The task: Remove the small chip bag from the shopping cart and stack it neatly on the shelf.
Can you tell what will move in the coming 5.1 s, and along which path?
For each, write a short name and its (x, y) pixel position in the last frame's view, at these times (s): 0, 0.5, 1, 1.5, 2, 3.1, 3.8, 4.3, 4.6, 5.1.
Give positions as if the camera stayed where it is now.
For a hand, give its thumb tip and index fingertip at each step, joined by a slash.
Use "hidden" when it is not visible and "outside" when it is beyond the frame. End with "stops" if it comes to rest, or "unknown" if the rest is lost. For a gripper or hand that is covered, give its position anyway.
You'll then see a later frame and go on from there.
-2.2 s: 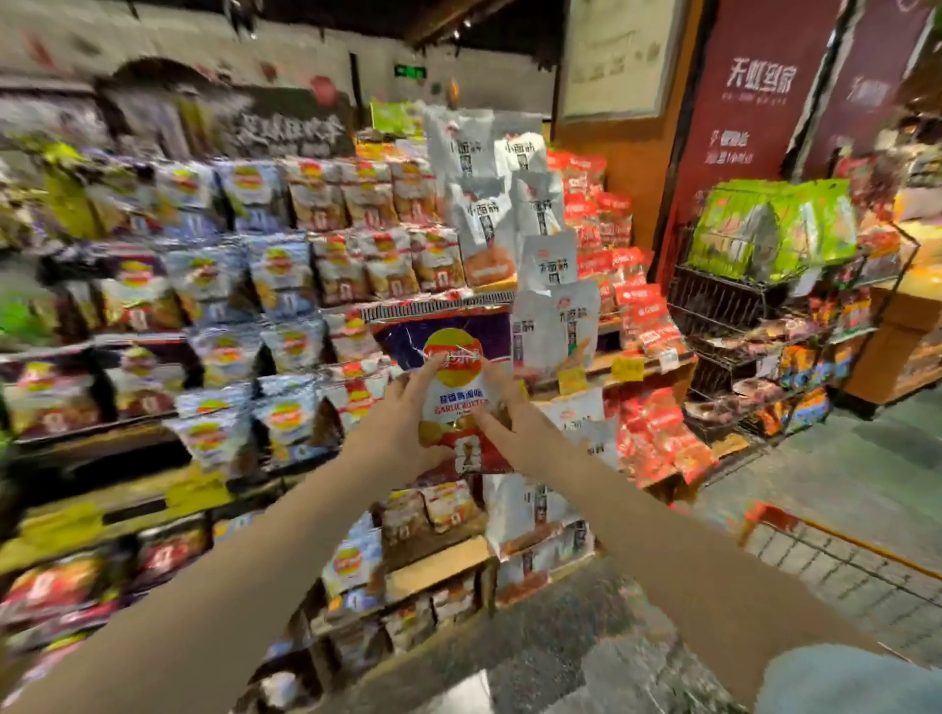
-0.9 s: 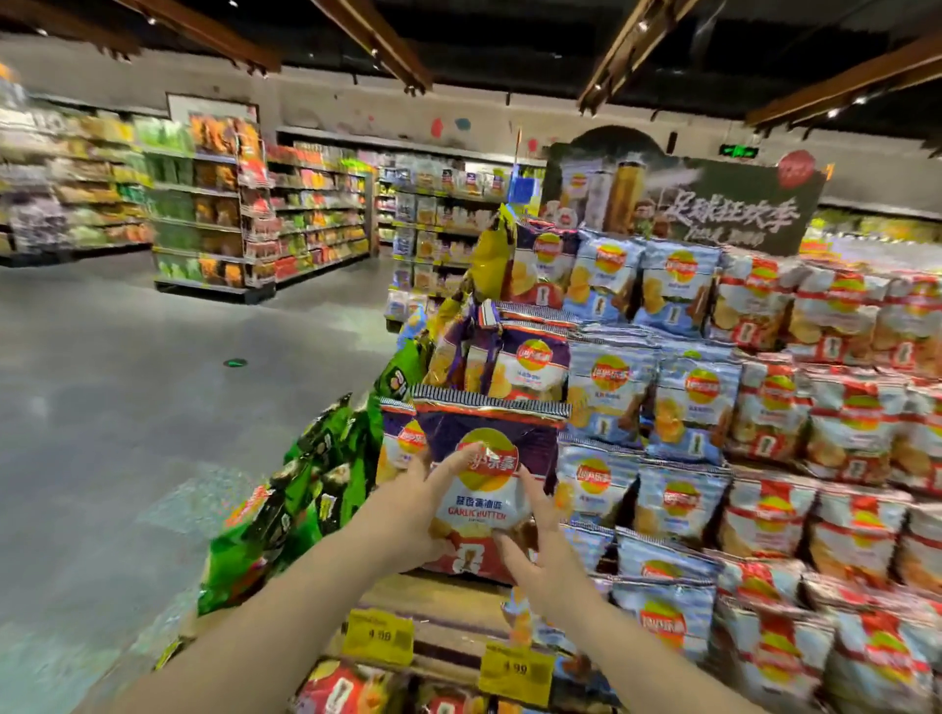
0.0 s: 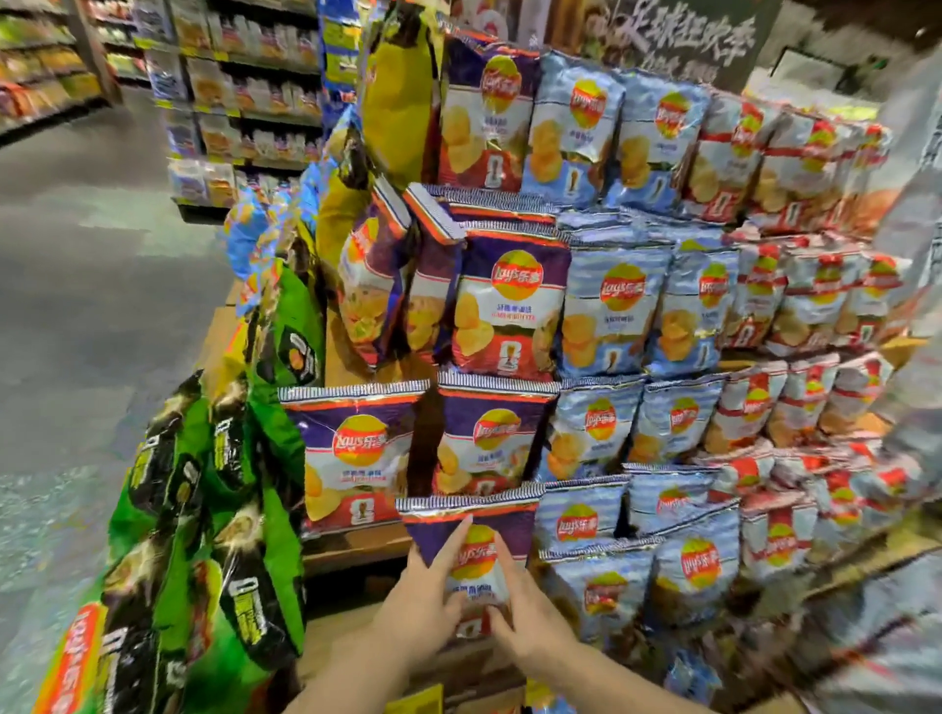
left hand: (472, 577)/(465, 511) (488, 567)/(472, 509) (486, 632)/(491, 573) (485, 597)/(474, 546) (540, 578)/(507, 538) unknown
right hand: (478, 597)/(490, 524) (495, 588)/(505, 523) (494, 618)/(508, 572) (483, 600)/(492, 590) (543, 603)/(543, 568) unknown

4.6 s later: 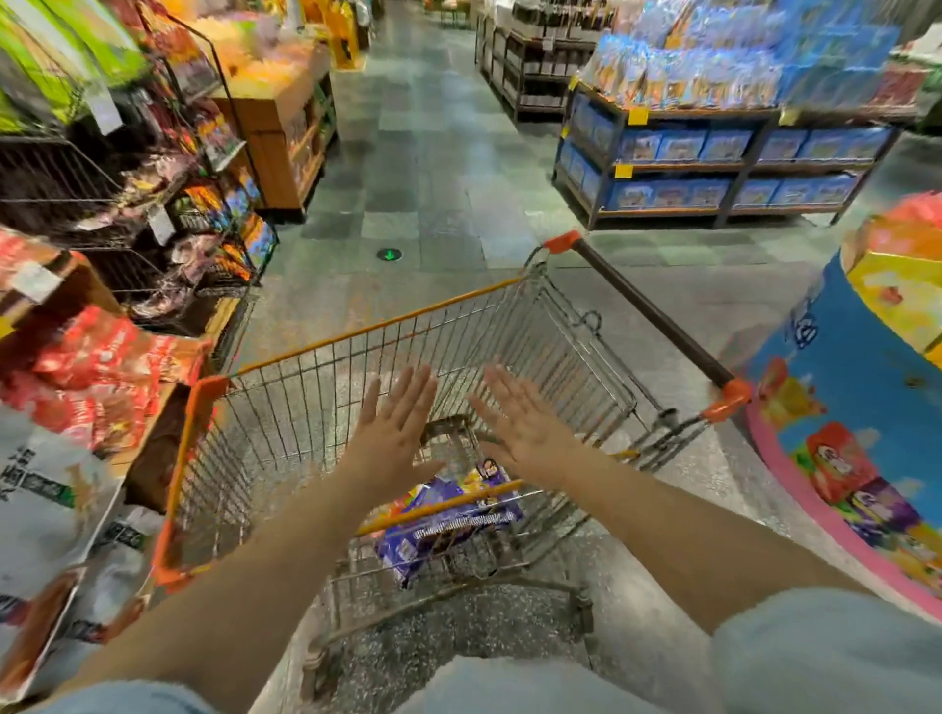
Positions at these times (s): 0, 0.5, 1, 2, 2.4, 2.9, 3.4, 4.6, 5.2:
purple Lay's garlic butter chip bag: hidden (476, 476) (476, 476) (449, 469) (448, 459) (448, 472) (445, 466) (177, 345) hidden
left hand: (449, 462)/(428, 372) (429, 481)/(412, 396) (432, 506)/(433, 429) (429, 441)/(392, 424) (437, 454)/(421, 405) (439, 470)/(435, 417) (436, 462)/(433, 418) (82, 503)/(78, 393) unknown
right hand: (476, 428)/(467, 377) (481, 425)/(468, 388) (500, 488)/(459, 459) (481, 436)/(489, 416) (469, 448)/(479, 413) (452, 464)/(469, 429) (443, 457)/(461, 429) (140, 478)/(157, 372) unknown

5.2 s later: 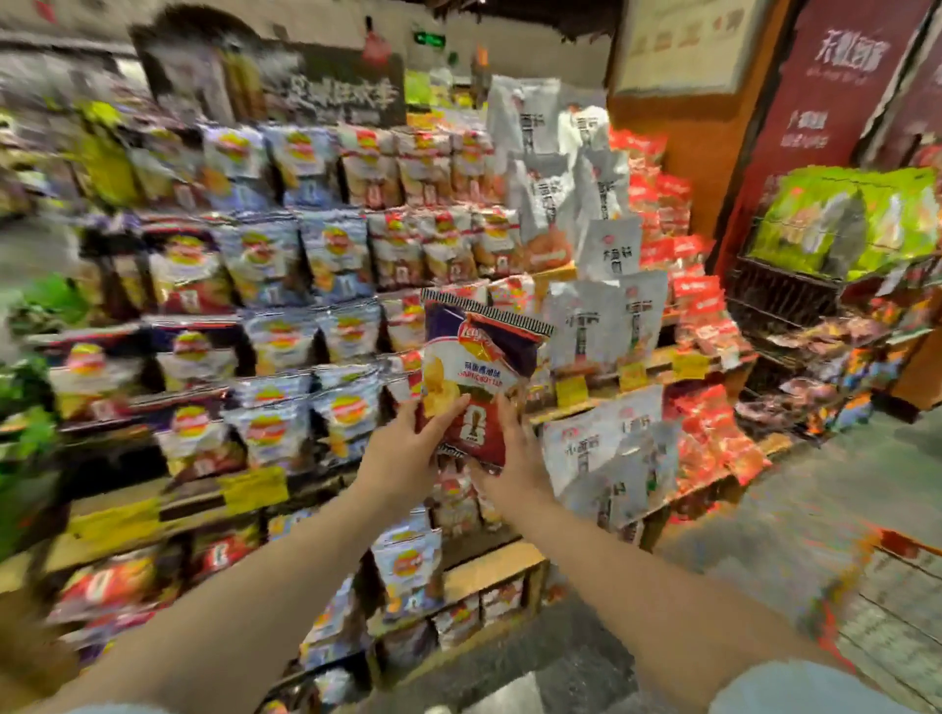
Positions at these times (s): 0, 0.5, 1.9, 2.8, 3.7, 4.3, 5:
purple Lay's garlic butter chip bag: (474, 383) (243, 355) (182, 448) (176, 475) (179, 465) (163, 453) (155, 454)
left hand: (442, 458)/(470, 393) (215, 427)/(227, 358) (149, 468)/(134, 445) (142, 459)/(113, 442) (156, 471)/(159, 422) (155, 424)/(154, 407) (213, 372)/(229, 372)
right hand: (463, 453)/(499, 385) (253, 404)/(269, 348) (176, 456)/(182, 428) (178, 454)/(183, 446) (175, 441)/(179, 412) (155, 413)/(178, 402) (218, 376)/(238, 375)

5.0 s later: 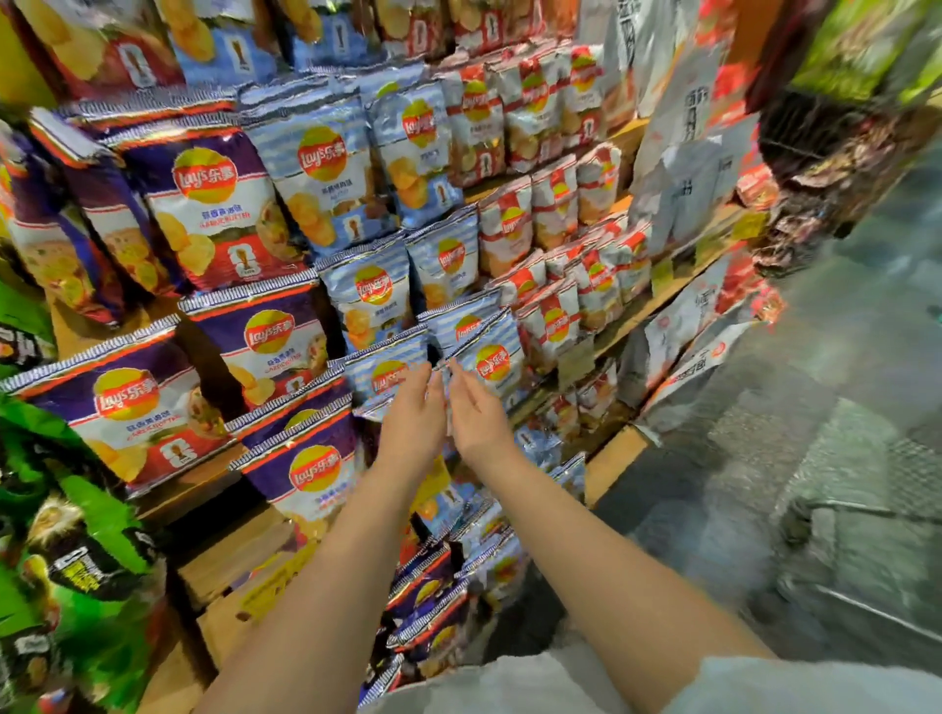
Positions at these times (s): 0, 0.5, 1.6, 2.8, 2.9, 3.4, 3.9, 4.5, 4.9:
left hand: (436, 372)/(431, 361) (772, 428)/(749, 407) outside outside outside outside outside outside outside
right hand: (450, 377)/(448, 363) (776, 431)/(754, 403) outside outside outside outside outside outside outside

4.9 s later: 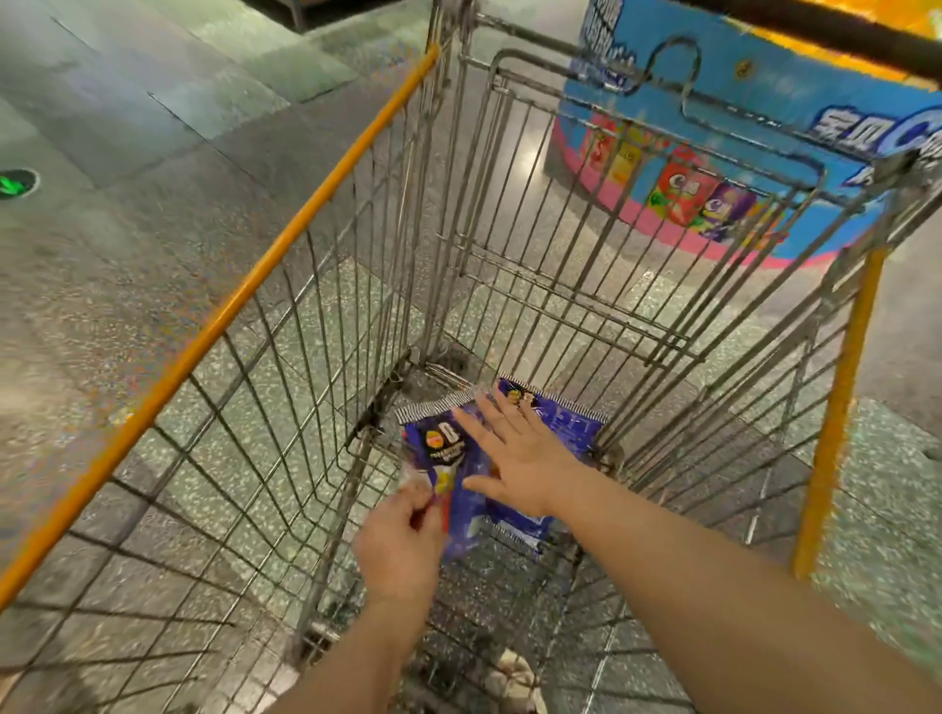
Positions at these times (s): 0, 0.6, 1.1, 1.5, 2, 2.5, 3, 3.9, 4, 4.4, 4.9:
purple Lay's garlic butter chip bag: (446, 471) (452, 450) (447, 446) (449, 441) (433, 412) (432, 91) hidden hidden hidden hidden hidden
left hand: (436, 501)/(436, 499) (453, 527)/(404, 460) (445, 518)/(381, 438) (438, 512)/(396, 436) (423, 494)/(380, 406) (426, 340)/(333, 89) unknown
right hand: (460, 478)/(457, 405) (493, 446)/(499, 394) (435, 502)/(437, 428) (455, 506)/(454, 424) (444, 489)/(444, 389) (516, 320)/outside unknown

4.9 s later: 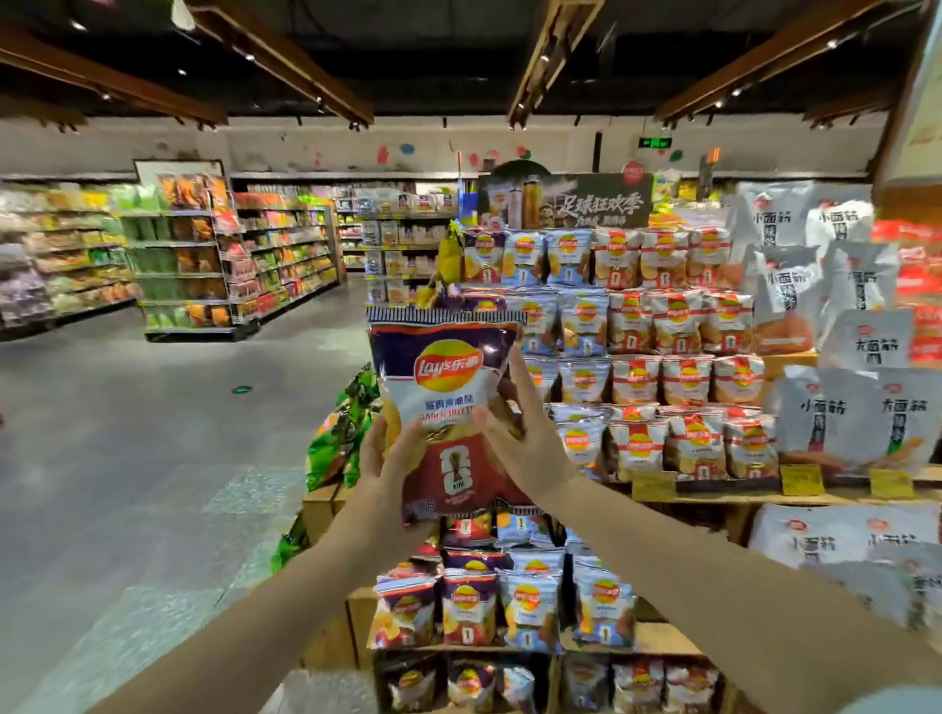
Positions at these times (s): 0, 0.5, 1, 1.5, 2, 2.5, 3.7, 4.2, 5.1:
purple Lay's garlic butter chip bag: (446, 412) (256, 447) (285, 436) (394, 364) (431, 393) (417, 398) (403, 412) stops
left hand: (432, 508)/(423, 420) (258, 556)/(224, 453) (279, 529)/(256, 438) (378, 401)/(351, 338) (424, 416)/(399, 367) (410, 398)/(390, 372) (399, 402)/(385, 383) (395, 406)/(382, 389) (392, 453)/(404, 431)
right hand: (463, 403)/(508, 336) (253, 436)/(332, 357) (282, 458)/(331, 390) (400, 384)/(422, 335) (438, 405)/(456, 371) (427, 410)/(443, 381) (415, 422)/(425, 394) (417, 431)/(426, 404) (418, 432)/(421, 414)

